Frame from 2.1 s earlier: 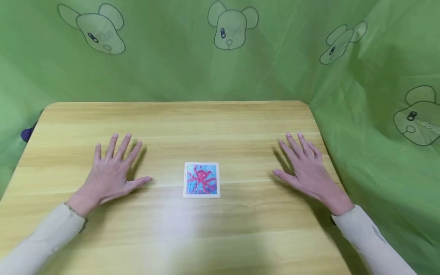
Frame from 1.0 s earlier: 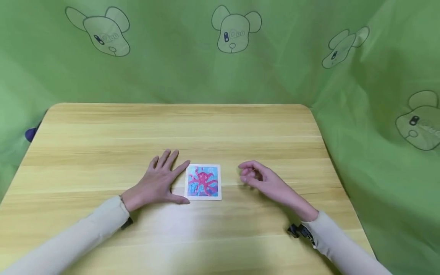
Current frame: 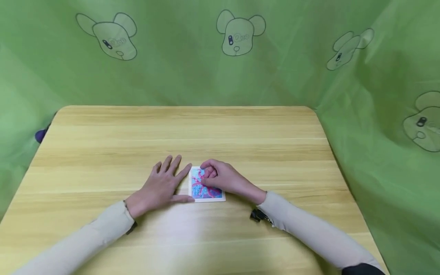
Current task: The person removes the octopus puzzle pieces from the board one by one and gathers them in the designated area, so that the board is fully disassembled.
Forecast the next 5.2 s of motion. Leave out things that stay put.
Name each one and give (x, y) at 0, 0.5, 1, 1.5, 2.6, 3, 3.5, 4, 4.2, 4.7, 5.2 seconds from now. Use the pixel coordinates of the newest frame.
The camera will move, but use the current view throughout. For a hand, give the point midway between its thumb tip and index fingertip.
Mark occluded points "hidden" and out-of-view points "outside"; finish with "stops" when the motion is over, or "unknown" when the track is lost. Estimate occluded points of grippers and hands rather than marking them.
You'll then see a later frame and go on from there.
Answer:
blue corner puzzle piece with small red tentacle tip: (197, 174) (196, 174) (197, 175) (208, 171) (249, 164) stops
left hand: (203, 179) (204, 172) (204, 173) (203, 178) (206, 190) (206, 190) unknown
right hand: (213, 175) (211, 174) (212, 171) (223, 167) (262, 161) (263, 159) (255, 163) (231, 172) (222, 176) (213, 178) (213, 177)

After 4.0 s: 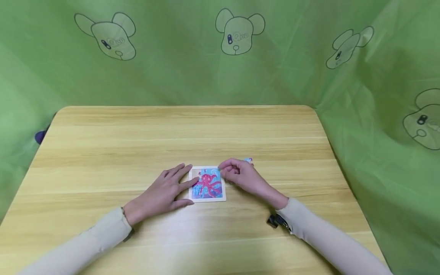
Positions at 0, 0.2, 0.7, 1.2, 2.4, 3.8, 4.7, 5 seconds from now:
blue edge puzzle piece with red octopus head top: (206, 172) (206, 172) (206, 172) (205, 172) (206, 172) (243, 163) (265, 162) (265, 162)
right hand: (231, 171) (222, 176) (213, 178) (213, 176) (220, 169) (257, 160) (278, 159) (277, 158)

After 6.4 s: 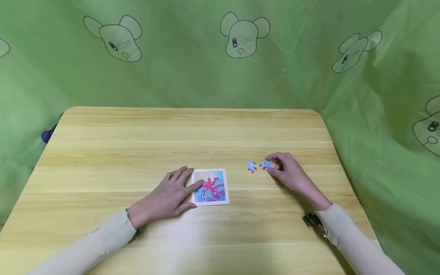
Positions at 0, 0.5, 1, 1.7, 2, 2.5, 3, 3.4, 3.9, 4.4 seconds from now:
blue corner puzzle piece with curved red tentacle: (219, 176) (219, 176) (219, 176) (219, 179) (219, 179) (218, 179) (213, 179) (213, 178) (221, 174) (237, 168)
right hand: (277, 164) (267, 170) (243, 179) (225, 183) (226, 183) (225, 183) (223, 179) (226, 176) (234, 171) (250, 166)

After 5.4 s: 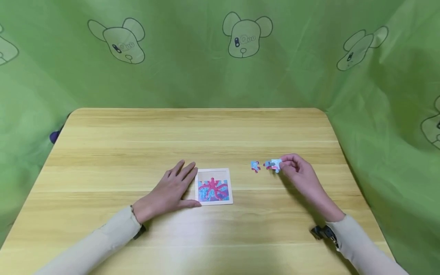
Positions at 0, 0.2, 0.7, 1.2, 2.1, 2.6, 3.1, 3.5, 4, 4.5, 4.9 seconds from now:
blue corner puzzle piece with curved red tentacle: (276, 165) (281, 167) (286, 166) stops
right hand: (290, 162) (295, 163) (299, 163) (294, 165) (290, 163) (260, 170) (228, 180) (219, 188) (219, 186) (218, 184) (226, 181)

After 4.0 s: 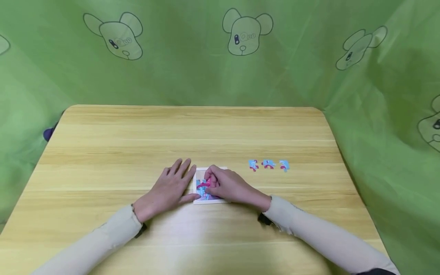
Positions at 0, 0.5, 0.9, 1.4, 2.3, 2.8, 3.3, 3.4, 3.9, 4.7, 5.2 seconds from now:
blue edge puzzle piece with red tentacle stripe: (201, 184) (202, 185) (209, 181) (236, 179) (257, 179) stops
right hand: (217, 185) (217, 183) (225, 180) (250, 177) (273, 177) (272, 176) (269, 178) (269, 178) (258, 178) (224, 184) (223, 185)

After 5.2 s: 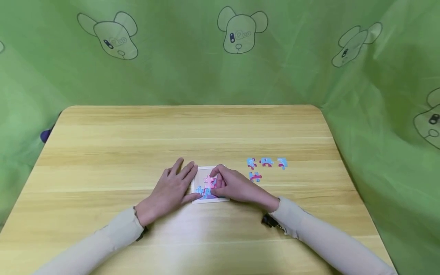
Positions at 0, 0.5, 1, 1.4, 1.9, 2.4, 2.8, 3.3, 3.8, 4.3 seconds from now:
red octopus body puzzle piece: (210, 182) (211, 183) (214, 182) (232, 177) (249, 177) (266, 177) (271, 178) (267, 177) stops
left hand: (210, 180) (211, 180) (211, 183) (210, 187) (213, 190) (213, 190) unknown
right hand: (221, 184) (225, 179) (228, 178) (245, 172) (261, 171) (277, 170) (282, 172) (280, 172) (276, 175) (277, 174)

